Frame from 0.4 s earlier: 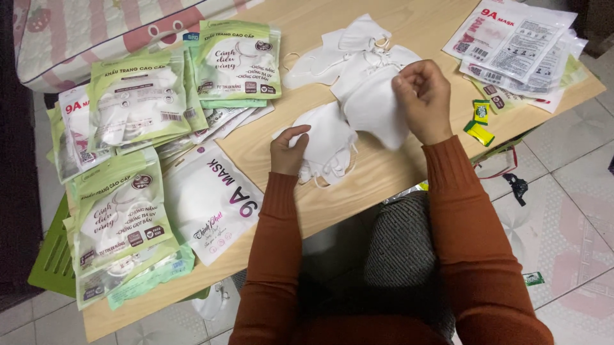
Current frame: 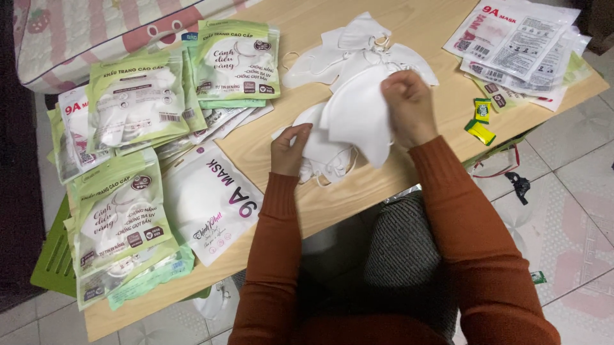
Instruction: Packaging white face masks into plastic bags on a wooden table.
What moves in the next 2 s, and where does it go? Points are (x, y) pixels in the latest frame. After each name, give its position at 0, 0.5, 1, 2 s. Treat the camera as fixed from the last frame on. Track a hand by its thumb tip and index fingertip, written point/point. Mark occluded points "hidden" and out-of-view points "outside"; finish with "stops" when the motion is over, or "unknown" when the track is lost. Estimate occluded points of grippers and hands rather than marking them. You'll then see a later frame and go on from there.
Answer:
white face mask: (363, 117) (349, 143) (351, 110) (324, 136)
white face mask: (343, 103) (320, 132) (321, 144) hidden
right hand: (388, 82)/(392, 78) (346, 132)/(352, 111) (372, 88)/(378, 87) (375, 112)/(373, 112)

